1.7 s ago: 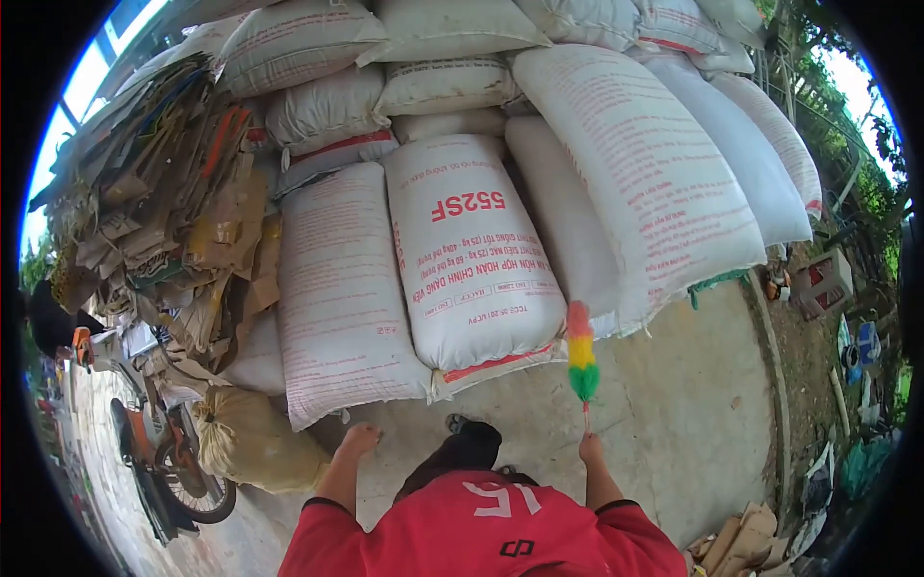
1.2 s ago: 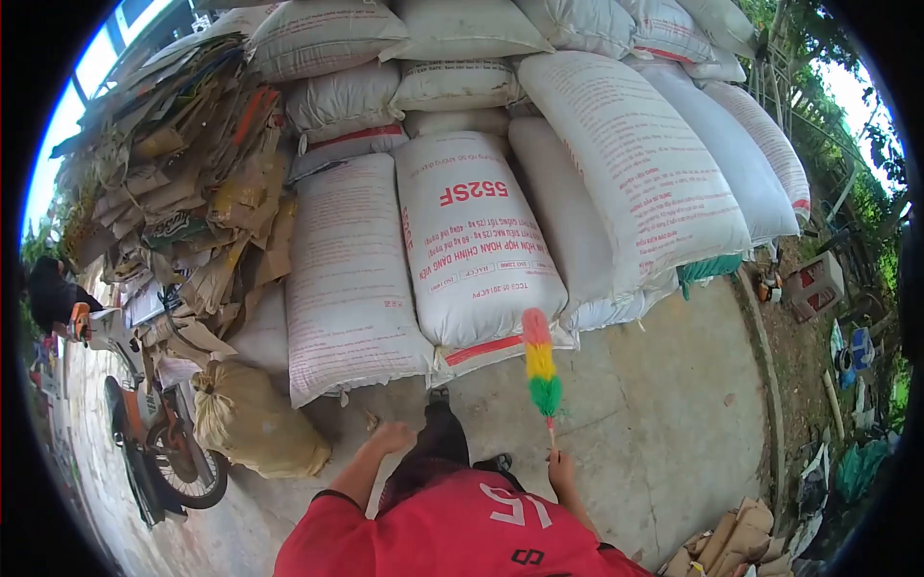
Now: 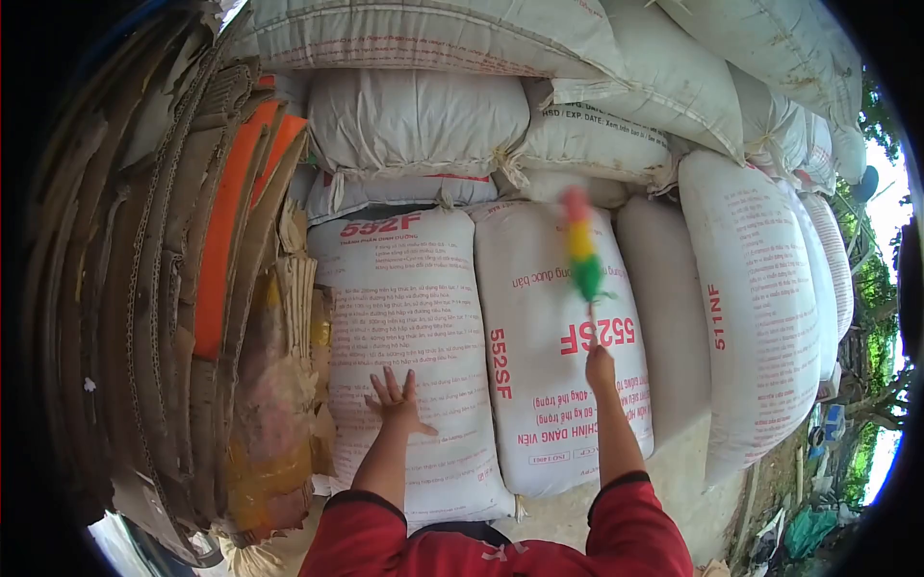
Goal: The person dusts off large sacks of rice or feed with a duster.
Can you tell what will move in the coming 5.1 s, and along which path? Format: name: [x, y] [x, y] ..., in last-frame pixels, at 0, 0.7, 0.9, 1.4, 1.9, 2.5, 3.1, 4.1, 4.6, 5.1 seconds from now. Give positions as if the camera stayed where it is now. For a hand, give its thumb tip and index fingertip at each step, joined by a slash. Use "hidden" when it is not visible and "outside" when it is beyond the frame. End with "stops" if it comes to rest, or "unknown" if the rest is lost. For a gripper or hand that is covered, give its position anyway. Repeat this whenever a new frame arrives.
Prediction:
pink, yellow and green feather duster: [582, 254] [654, 346] [563, 292] [593, 252] [642, 379] [668, 460] [681, 442] [694, 361] [699, 325] [687, 343]
right hand: [598, 343]/[599, 354] [603, 379]/[594, 389] [583, 385]/[582, 395] [606, 347]/[606, 350] [617, 455]/[612, 462] [638, 535]/[631, 540] [653, 511]/[643, 519] [667, 423]/[662, 429] [698, 390]/[693, 400] [691, 408]/[685, 420]

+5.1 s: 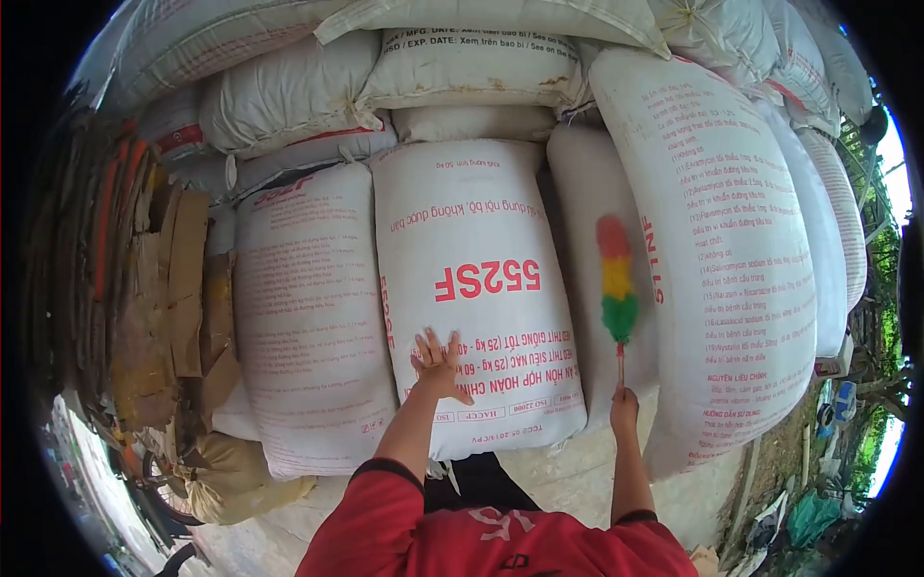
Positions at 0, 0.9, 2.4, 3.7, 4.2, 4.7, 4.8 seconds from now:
pink, yellow and green feather duster: [618, 293] [584, 370] [599, 382] [562, 271] [414, 320] [329, 439] [294, 377]
left hand: [469, 405]/[452, 334] [470, 404]/[451, 333] [371, 468]/[361, 460] [364, 482]/[348, 467] [363, 510]/[345, 499] unknown
right hand: [620, 379]/[615, 393] [594, 417]/[594, 414] [619, 436]/[620, 440] [600, 405]/[600, 412] [489, 413]/[499, 414] [379, 406]/[394, 393] [370, 376]/[390, 371]

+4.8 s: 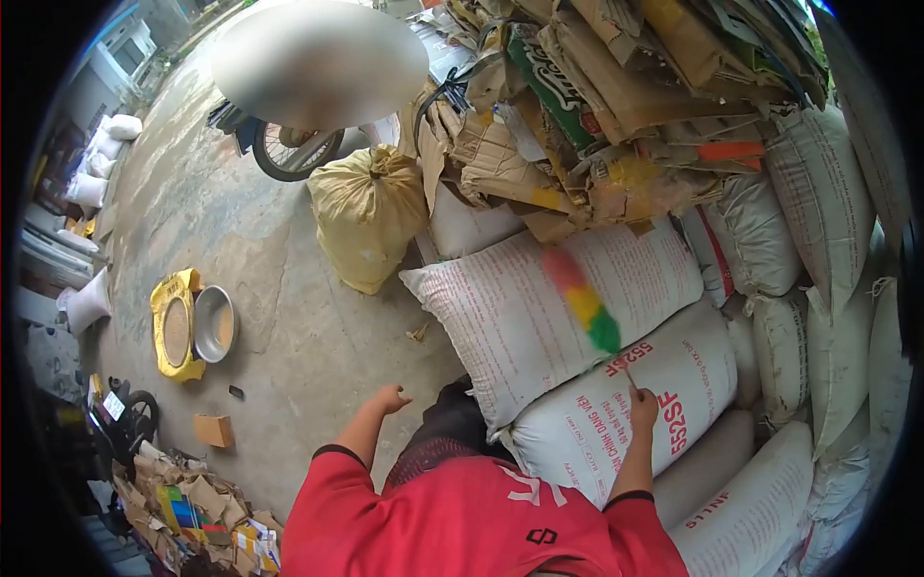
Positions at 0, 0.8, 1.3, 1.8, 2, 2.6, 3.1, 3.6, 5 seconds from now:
pink, yellow and green feather duster: [591, 313] [545, 317] [418, 402] [528, 338] [403, 388] [400, 362] [507, 334] [402, 347] [553, 337]
left hand: [408, 400]/[396, 389] [395, 364]/[385, 357] [372, 473]/[361, 466] [352, 488]/[343, 481] [328, 463]/[322, 455] [316, 466]/[312, 462] [317, 429]/[314, 424] [327, 430]/[322, 423] [410, 498]/[394, 490]
right hand: [634, 388]/[635, 398] [608, 394]/[609, 405] [489, 429]/[496, 433] [496, 413]/[498, 417] [455, 431]/[465, 436] [441, 426]/[450, 430] [484, 412]/[487, 416] [447, 430]/[449, 438] [554, 418]/[548, 428]

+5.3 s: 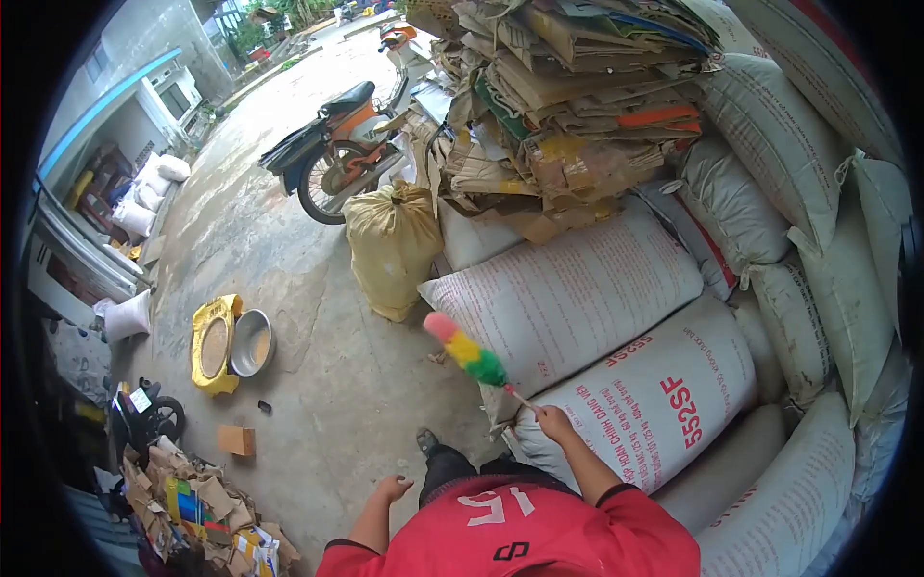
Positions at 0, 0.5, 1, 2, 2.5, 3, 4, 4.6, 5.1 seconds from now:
pink, yellow and green feather duster: [474, 358] [537, 329] [655, 280] [566, 309] [677, 286] [710, 286] [686, 264] [699, 337] [697, 373]
left hand: [413, 482]/[403, 480] [451, 465]/[438, 461] [451, 470]/[438, 467] [460, 465]/[448, 462] [455, 471]/[442, 468] [515, 383]/[503, 367] [486, 332]/[503, 311] [481, 344]/[498, 321] [484, 339]/[501, 318]
right hand: [538, 406]/[541, 418] [578, 398]/[577, 405] [630, 359]/[621, 371] [601, 380]/[599, 387] [668, 348]/[664, 357] [700, 318]/[699, 327] [663, 314]/[659, 322] [657, 406]/[649, 416] [641, 423]/[631, 429]

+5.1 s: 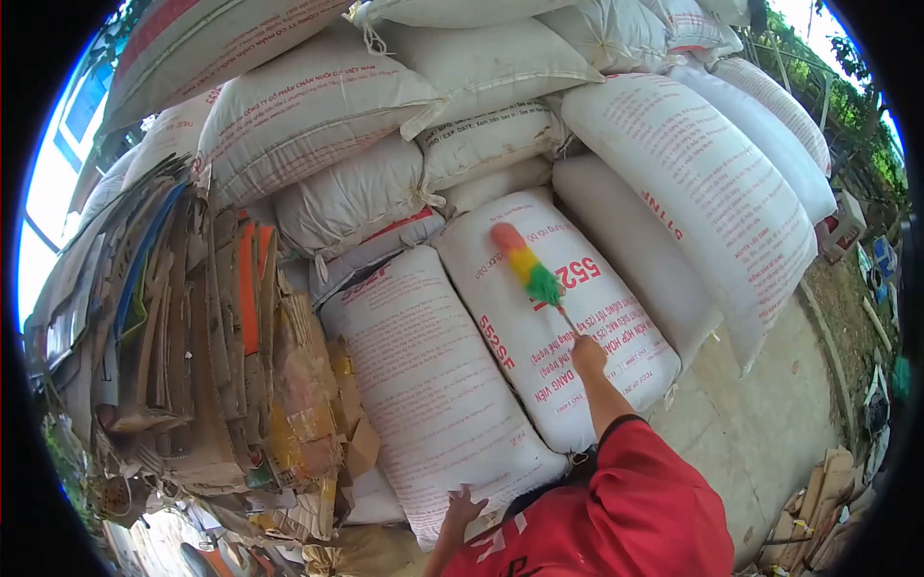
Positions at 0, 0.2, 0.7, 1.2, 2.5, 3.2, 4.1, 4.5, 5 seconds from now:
pink, yellow and green feather duster: [531, 273] [645, 298] [648, 386] [712, 475] [794, 426] [774, 300] [820, 258] [837, 254] [806, 168]
left hand: [489, 501]/[463, 482] [491, 505]/[461, 484] [493, 517]/[459, 496] [567, 526]/[552, 515] [666, 303]/[650, 282] [794, 307]/[780, 266] [787, 310]/[781, 267] [785, 308]/[779, 267] [794, 295]/[784, 259]
right hand: [581, 336]/[584, 345] [648, 365]/[646, 374] [686, 448]/[686, 452] [725, 509]/[724, 512] [759, 464]/[751, 470] [801, 357]/[799, 362] [827, 332]/[820, 337] [833, 315]/[827, 321] [829, 229]/[829, 234]

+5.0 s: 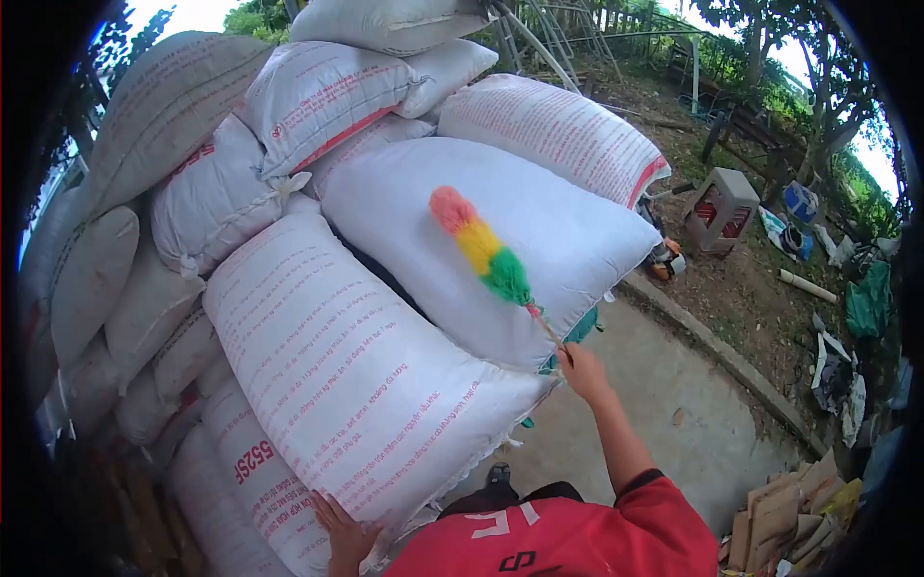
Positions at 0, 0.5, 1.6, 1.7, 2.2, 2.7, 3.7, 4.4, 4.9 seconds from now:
pink, yellow and green feather duster: [489, 258] [595, 152] [434, 131] [431, 128] [367, 62] [294, 134] [327, 123] [379, 47] [305, 158]
left hand: [382, 523]/[324, 494] [435, 349]/[390, 339] [450, 343]/[404, 326] [449, 343]/[404, 325] [452, 333]/[405, 324] [439, 322]/[392, 314] [441, 324]/[392, 318] [441, 332]/[397, 330] [439, 331]/[396, 328]
right hand: [561, 354]/[568, 359] [645, 200]/[654, 211] [489, 151]/[487, 146] [486, 153]/[483, 147] [440, 91]/[443, 94] [372, 131]/[380, 132] [402, 123]/[410, 126] [394, 109]/[397, 113] [387, 167]/[396, 171]

